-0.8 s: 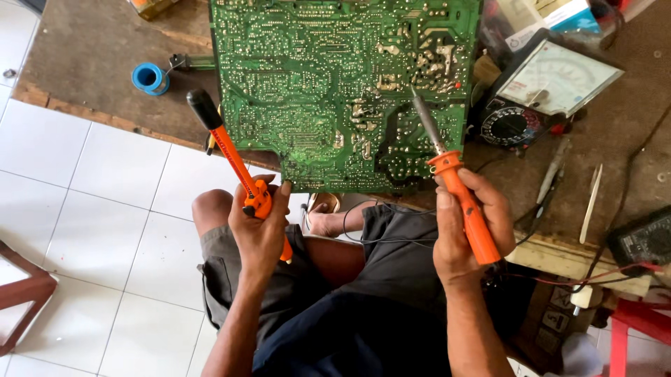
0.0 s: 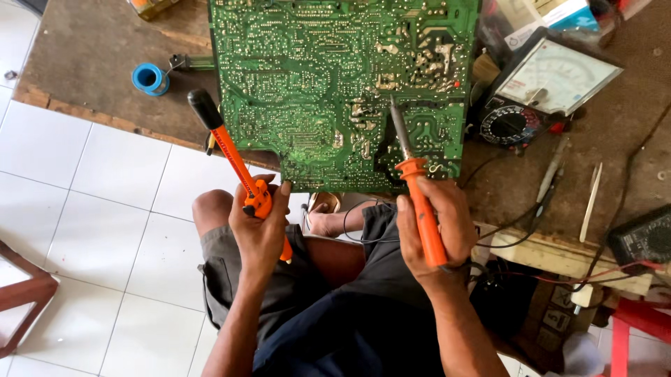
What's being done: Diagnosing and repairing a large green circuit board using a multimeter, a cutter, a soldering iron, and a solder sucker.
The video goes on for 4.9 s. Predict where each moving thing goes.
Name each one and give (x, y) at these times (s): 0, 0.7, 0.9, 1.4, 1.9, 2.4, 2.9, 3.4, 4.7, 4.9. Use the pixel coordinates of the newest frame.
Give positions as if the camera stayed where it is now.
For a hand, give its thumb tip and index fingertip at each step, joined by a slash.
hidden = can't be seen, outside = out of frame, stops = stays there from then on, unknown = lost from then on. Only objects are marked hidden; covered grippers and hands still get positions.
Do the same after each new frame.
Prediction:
orange-handled soldering iron: (414, 178) (410, 183) (409, 183) (453, 176) (422, 184) (419, 182) (482, 172) (533, 192) (434, 180) (432, 177)
orange and black solder sucker: (245, 178) (246, 178) (246, 178) (246, 178) (247, 179) (245, 180) (342, 262) (383, 295) (283, 70) (328, 43)
left hand: (286, 188)/(271, 179) (286, 188)/(271, 179) (286, 188)/(271, 179) (285, 187)/(270, 177) (286, 186)/(271, 177) (286, 188)/(271, 179) (343, 283)/(320, 263) (398, 326)/(370, 283) (303, 123)/(323, 43) (350, 90)/(357, 15)
right hand: (406, 198)/(424, 181) (403, 201)/(420, 184) (401, 201)/(417, 185) (437, 200)/(461, 183) (421, 200)/(440, 183) (418, 200)/(436, 184) (485, 208)/(500, 176) (523, 229)/(534, 201) (440, 200)/(448, 179) (438, 200)/(446, 179)

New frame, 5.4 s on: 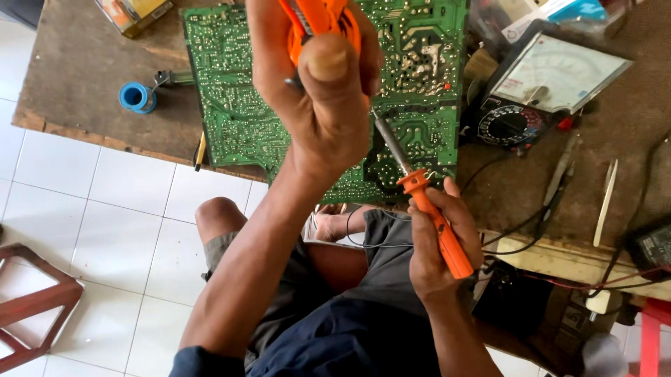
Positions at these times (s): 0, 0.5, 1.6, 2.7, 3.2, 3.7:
orange and black solder sucker: (320, 21) (354, 11) (202, 188) (240, 187) stops
left hand: (327, 48)/outside (369, 32)/outside (261, 188)/(247, 184) (281, 195)/(264, 184) stops
right hand: (423, 212)/(431, 194) (424, 213)/(432, 193) (419, 219)/(436, 201) (408, 215)/(425, 197) stops

